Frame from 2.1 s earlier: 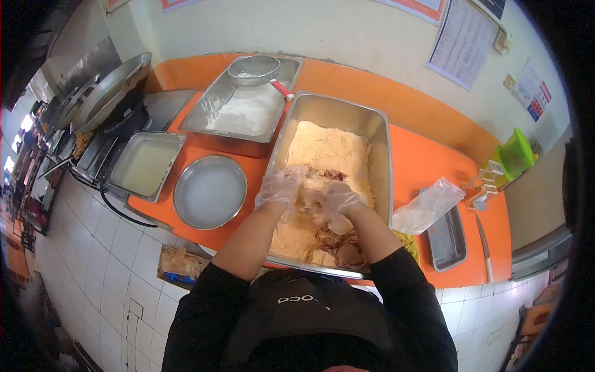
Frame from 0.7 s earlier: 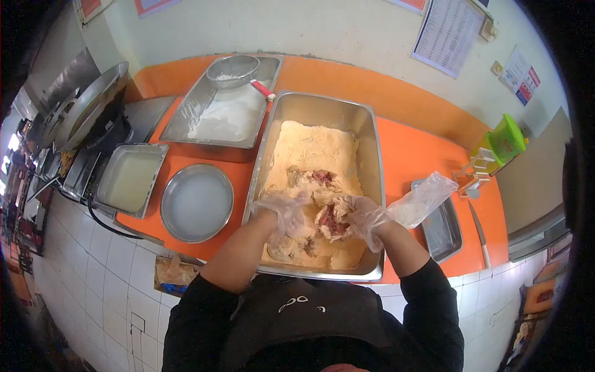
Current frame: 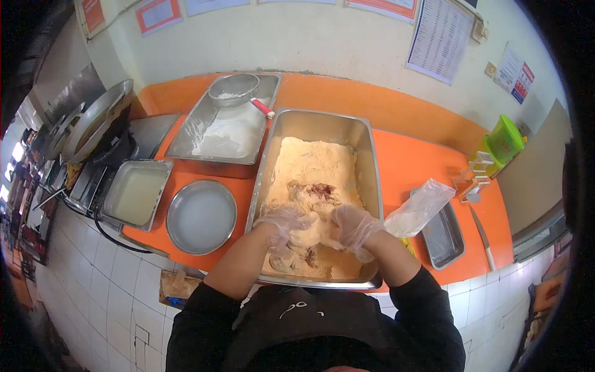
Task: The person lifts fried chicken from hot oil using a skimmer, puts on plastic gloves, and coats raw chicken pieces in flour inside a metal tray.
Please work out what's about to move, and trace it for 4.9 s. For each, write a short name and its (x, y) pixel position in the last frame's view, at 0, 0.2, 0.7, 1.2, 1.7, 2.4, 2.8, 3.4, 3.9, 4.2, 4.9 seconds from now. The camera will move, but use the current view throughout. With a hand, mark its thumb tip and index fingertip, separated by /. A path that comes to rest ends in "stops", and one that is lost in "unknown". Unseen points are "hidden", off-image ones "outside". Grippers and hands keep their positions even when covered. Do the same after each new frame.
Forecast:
flour-coated raw chicken piece: (311, 230) (318, 229) (302, 239) (302, 239) (302, 239) (315, 222) (322, 222) (323, 227) (316, 214) (312, 217) (313, 203)
left hand: (311, 222)/(308, 219) (317, 217)/(316, 213) (294, 198)/(293, 201) (331, 233)/(328, 226) (293, 195)/(298, 206) (319, 221)/(303, 223) (301, 219)/(301, 209) (308, 220)/(300, 210) (313, 220)/(303, 226) (312, 226)/(300, 231) (306, 217)/(304, 208)
right hand: (335, 234)/(337, 230) (341, 274)/(343, 270) (347, 243)/(332, 233) (327, 223)/(310, 201) (339, 245)/(344, 245) (326, 215)/(329, 206) (344, 217)/(335, 207) (326, 237)/(332, 223) (322, 225)/(323, 211) (322, 228)/(326, 219) (321, 216)/(318, 211)

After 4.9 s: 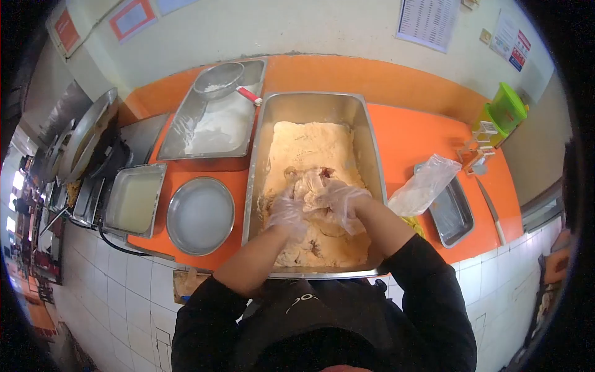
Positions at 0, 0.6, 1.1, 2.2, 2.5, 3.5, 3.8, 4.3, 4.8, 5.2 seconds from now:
flour-coated raw chicken piece: (310, 191) (299, 201) (302, 208) (310, 214) (309, 209) (309, 203) (309, 204) (294, 205) (293, 210) (305, 212)
flour-coated raw chicken piece: (321, 227) (321, 227) (321, 227) hidden hidden hidden hidden hidden hidden (322, 203)
left hand: (306, 205)/(303, 195) (291, 209)/(287, 206) (293, 196)/(274, 177) (305, 210)/(295, 201) (304, 199)/(290, 196) (309, 219)/(293, 210) (312, 212)/(300, 211) (301, 230)/(294, 222) (282, 221)/(274, 208) (284, 200)/(284, 192)
right hand: (320, 204)/(316, 198) (304, 211)/(311, 209) (360, 198)/(357, 195) (321, 222)/(320, 219) (322, 220)/(315, 214) (323, 213)/(318, 208) (323, 212)/(323, 207) (305, 218)/(309, 215) (309, 227)/(315, 218) (335, 220)/(335, 216)

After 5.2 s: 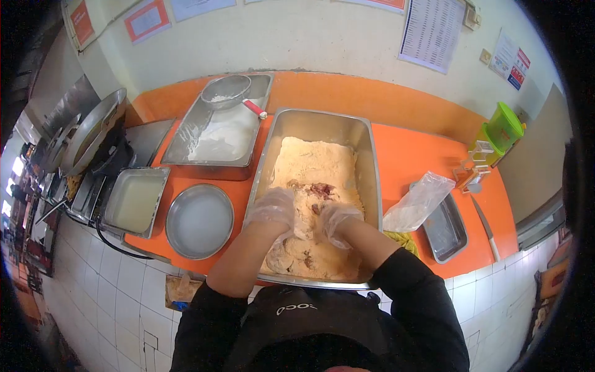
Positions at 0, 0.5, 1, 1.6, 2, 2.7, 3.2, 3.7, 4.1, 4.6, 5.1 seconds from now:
flour-coated raw chicken piece: (321, 210) (320, 208) (323, 210) (328, 197) (317, 200) (315, 209) (313, 198) (311, 187) (312, 191) (310, 192) (314, 205)
pink raw chicken piece: (296, 189) (301, 187) (298, 182) (315, 185) (313, 188) (305, 193) (305, 191) (304, 189) (303, 190) (302, 186) (298, 192)
left hand: (283, 209)/(284, 202) (305, 192)/(296, 190) (286, 183)/(285, 179) (322, 190)/(312, 186) (323, 196)/(312, 181) (320, 207)/(311, 190) (315, 212)/(314, 207) (309, 211)/(305, 205) (313, 208)/(311, 204) (301, 190)/(281, 184) (283, 155)/(280, 162)
right hand: (331, 232)/(331, 228) (351, 217)/(349, 213) (347, 214)/(350, 211) (322, 201)/(320, 196) (316, 204)/(313, 198) (314, 216)/(319, 207) (315, 221)/(319, 215) (321, 207)/(325, 195) (313, 208)/(317, 201) (321, 198)/(319, 188) (344, 258)/(340, 256)

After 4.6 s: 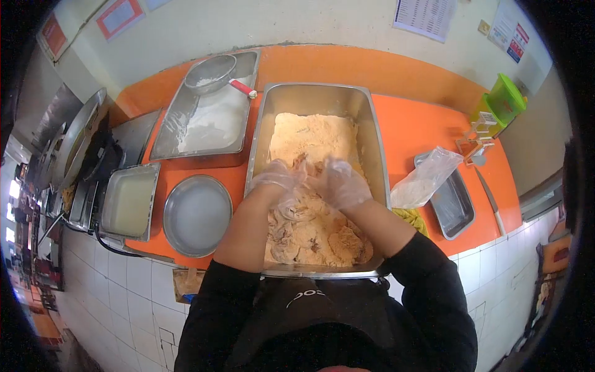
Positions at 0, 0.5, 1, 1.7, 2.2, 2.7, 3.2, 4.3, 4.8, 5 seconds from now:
flour-coated raw chicken piece: (316, 184) (322, 199) (322, 199) (318, 206) (315, 193) (321, 186) (319, 180) hidden hidden hidden
left hand: (302, 173)/(279, 168) (279, 137)/(275, 144) (334, 171)/(335, 182) (311, 154)/(310, 179) (314, 169)/(303, 177) (321, 179)/(324, 178) (319, 187)/(307, 180) (333, 209)/(325, 194) (304, 157)/(281, 143) (312, 142)/(280, 126)
right hand: (324, 181)/(321, 169) (353, 242)/(349, 239) (343, 147)/(346, 156) (336, 207)/(340, 192) (318, 199)/(314, 182) (323, 186)/(318, 175) (323, 189)/(325, 175) (338, 184)/(339, 177) (306, 216)/(310, 208) (306, 199)/(308, 196)

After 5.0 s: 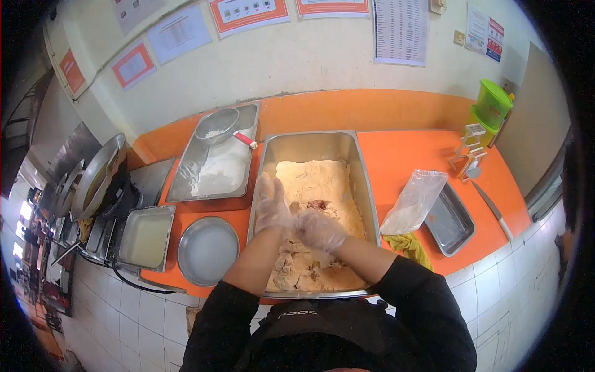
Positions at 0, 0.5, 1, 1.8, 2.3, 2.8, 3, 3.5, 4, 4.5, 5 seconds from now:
left hand: (296, 181)/(273, 171) (305, 206)/(304, 209) (306, 226)/(290, 222) (298, 236)/(286, 213) (303, 266)/(305, 262) (286, 262)/(282, 247) (287, 267)/(282, 255) (292, 268)/(285, 256) (302, 264)/(305, 256) (288, 286)/(291, 281) (297, 232)/(283, 227)
right hand: (298, 230)/(300, 228) (323, 208)/(320, 206) (325, 232)/(321, 223) (331, 222)/(324, 212) (326, 248)/(326, 251) (317, 243)/(321, 242) (319, 255)/(321, 249) (347, 243)/(345, 231) (328, 248)/(327, 243) (316, 258)/(315, 249) (329, 219)/(323, 208)

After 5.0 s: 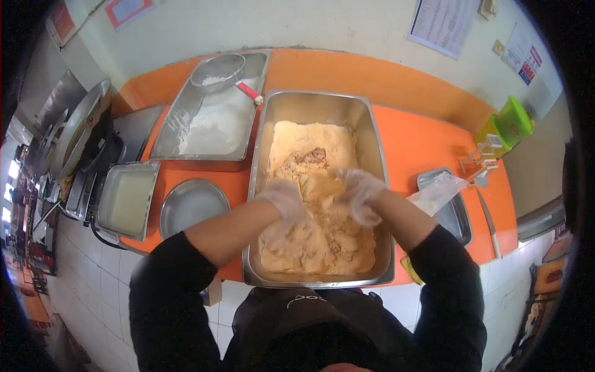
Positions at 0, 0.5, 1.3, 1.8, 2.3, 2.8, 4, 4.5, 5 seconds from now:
left hand: (304, 216)/(287, 206) (288, 217)/(283, 210) (308, 230)/(286, 224) (297, 244)/(292, 234) (298, 249)/(295, 241) (326, 252)/(298, 246) (292, 267)/(279, 248) (302, 255)/(297, 235) (292, 254)/(290, 247)
right hand: (340, 203)/(334, 188) (322, 215)/(320, 204) (344, 213)/(349, 202) (335, 228)/(341, 211) (342, 233)/(339, 215) (333, 271)/(335, 266) (320, 260)/(324, 257) (343, 249)/(342, 241) (349, 250)/(351, 243)

